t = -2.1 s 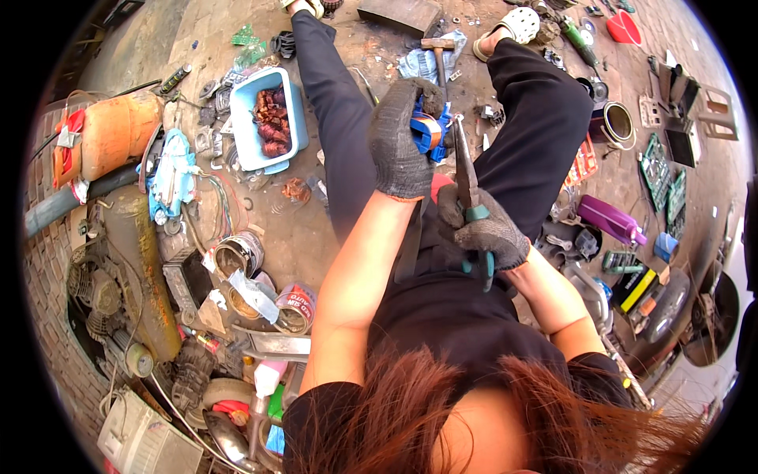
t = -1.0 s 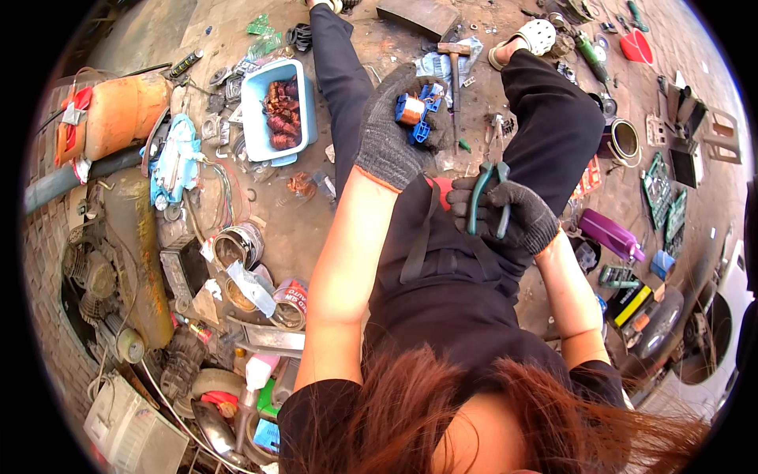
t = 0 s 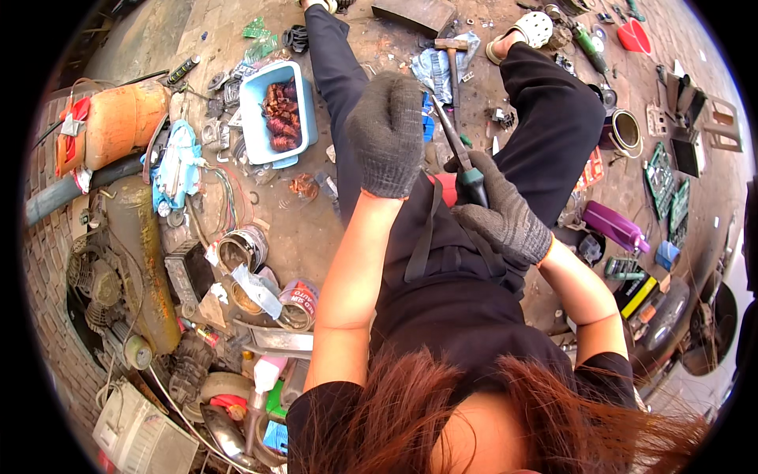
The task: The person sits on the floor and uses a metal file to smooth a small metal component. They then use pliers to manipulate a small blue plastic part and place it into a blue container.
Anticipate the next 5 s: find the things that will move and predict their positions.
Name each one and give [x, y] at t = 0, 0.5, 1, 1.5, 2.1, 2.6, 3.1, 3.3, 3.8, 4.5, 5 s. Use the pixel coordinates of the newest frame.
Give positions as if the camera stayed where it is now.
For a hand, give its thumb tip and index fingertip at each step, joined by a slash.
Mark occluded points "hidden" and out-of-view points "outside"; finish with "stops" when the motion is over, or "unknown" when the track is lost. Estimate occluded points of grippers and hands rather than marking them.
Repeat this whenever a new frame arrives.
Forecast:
blue plastic bobbin with copper coil: [426, 116] [383, 103] [425, 141] [363, 128] [289, 150] [290, 141] [293, 142] [293, 138] [312, 105] [317, 110] [309, 137]
green-handled long-nose pliers: [465, 168] [452, 197] [492, 188] [420, 84] [316, 42] [321, 48] [318, 48] [309, 38] [293, 63] [302, 71] [290, 100]
small metal piece: [428, 91] [457, 102] [485, 113] hidden hidden hidden hidden hidden [265, 44] [269, 31] hidden
left hand: [410, 85]/[411, 88] [364, 83]/[384, 89] [399, 90]/[427, 93] [328, 95]/[356, 90] [272, 142]/[283, 135] [273, 135]/[287, 127] [276, 135]/[291, 128] [278, 130]/[291, 123] [305, 82]/[307, 80] [307, 88]/[313, 89] [298, 117]/[308, 115]
right hand: [462, 205]/[457, 167] [451, 214]/[452, 176] [473, 229]/[465, 178] [412, 116]/[402, 98] [298, 44]/[302, 48] [301, 51]/[305, 46] [299, 49]/[305, 51] [297, 45]/[301, 46] [284, 66]/[277, 47] [271, 25]/[271, 24] [307, 26]/[306, 30]

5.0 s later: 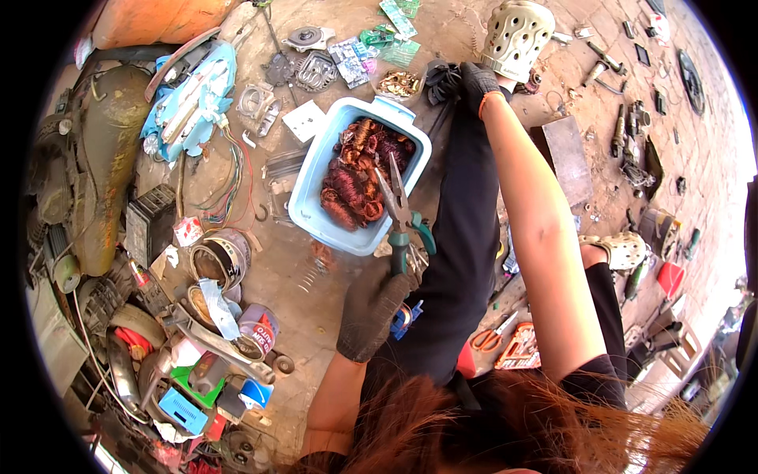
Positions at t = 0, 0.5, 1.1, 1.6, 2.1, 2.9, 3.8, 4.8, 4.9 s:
blue plastic bobbin with copper coil: [405, 319] [399, 311] [395, 315] [410, 361] [482, 309] hidden [536, 412] [523, 462] [523, 463]
green-handled long-nose pliers: [403, 218] [395, 222] [386, 222] [407, 229] [485, 292] stops
left hand: [405, 278]/[412, 269] [404, 272]/[409, 270] [395, 277]/[401, 274] [422, 324]/[428, 310] [502, 291]/[500, 282] [471, 277]/[469, 269] [546, 403]/[570, 376] [510, 472]/[535, 457] [510, 470]/[533, 458]
right hand: [461, 65]/[455, 68] [451, 64]/[448, 69] [455, 62]/[451, 63] [585, 217]/[581, 215] [623, 443]/[629, 439] [592, 316]/[589, 317] [594, 432]/[609, 421] [533, 465]/[552, 442] [534, 468]/[554, 444]

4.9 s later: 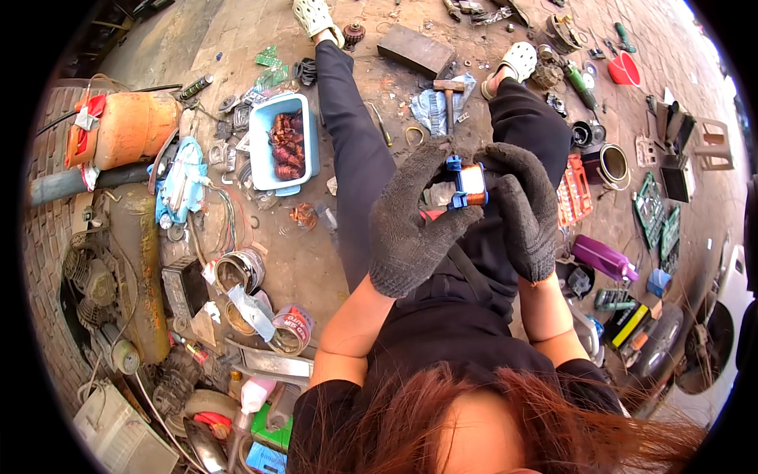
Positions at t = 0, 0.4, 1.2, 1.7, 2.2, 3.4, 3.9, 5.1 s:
blue plastic bobbin with copper coil: [470, 185] [473, 194] [356, 150] [366, 126] [388, 112] [394, 180] [383, 176] [355, 182]
orange-handled scissors: [487, 198] [487, 198] [487, 198] [487, 198] [481, 203] [442, 212] [430, 222] [411, 217]
left hand: [476, 214]/[441, 150] [474, 223]/[453, 163] [330, 145]/[348, 132] [350, 116]/[355, 113] [375, 108]/[375, 106] [412, 191]/[388, 150] [416, 187]/[384, 156] [375, 176]/[348, 155]
right hand: [497, 184]/[494, 149] [482, 212]/[479, 169] [446, 155]/[448, 158] [486, 197]/[493, 202] [471, 206]/[472, 213] [442, 231]/[451, 190] [423, 241]/[432, 211] [398, 239]/[414, 215]

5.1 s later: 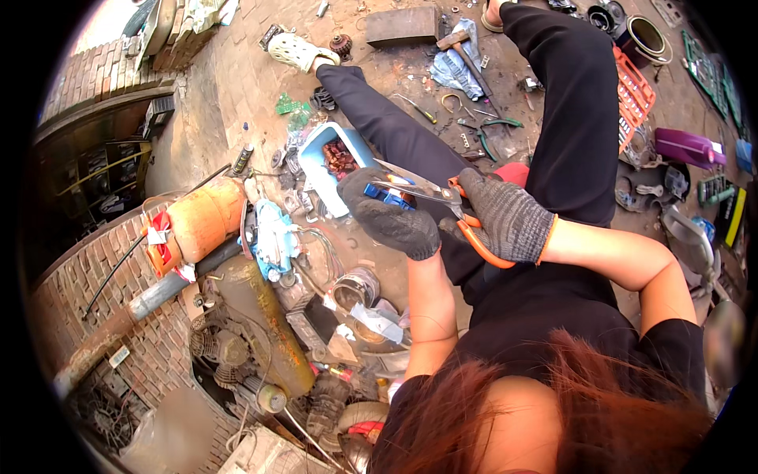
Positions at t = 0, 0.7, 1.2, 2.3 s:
orange-handled scissors: [452, 200] [457, 220] [461, 212] [456, 208]
left hand: [402, 179]/[367, 174] [374, 191]/[383, 175] [379, 198]/[390, 181] [373, 207]/[366, 168]
right hand: [458, 221]/[465, 191] [457, 256]/[454, 239] [468, 233]/[488, 246] [460, 243]/[464, 218]

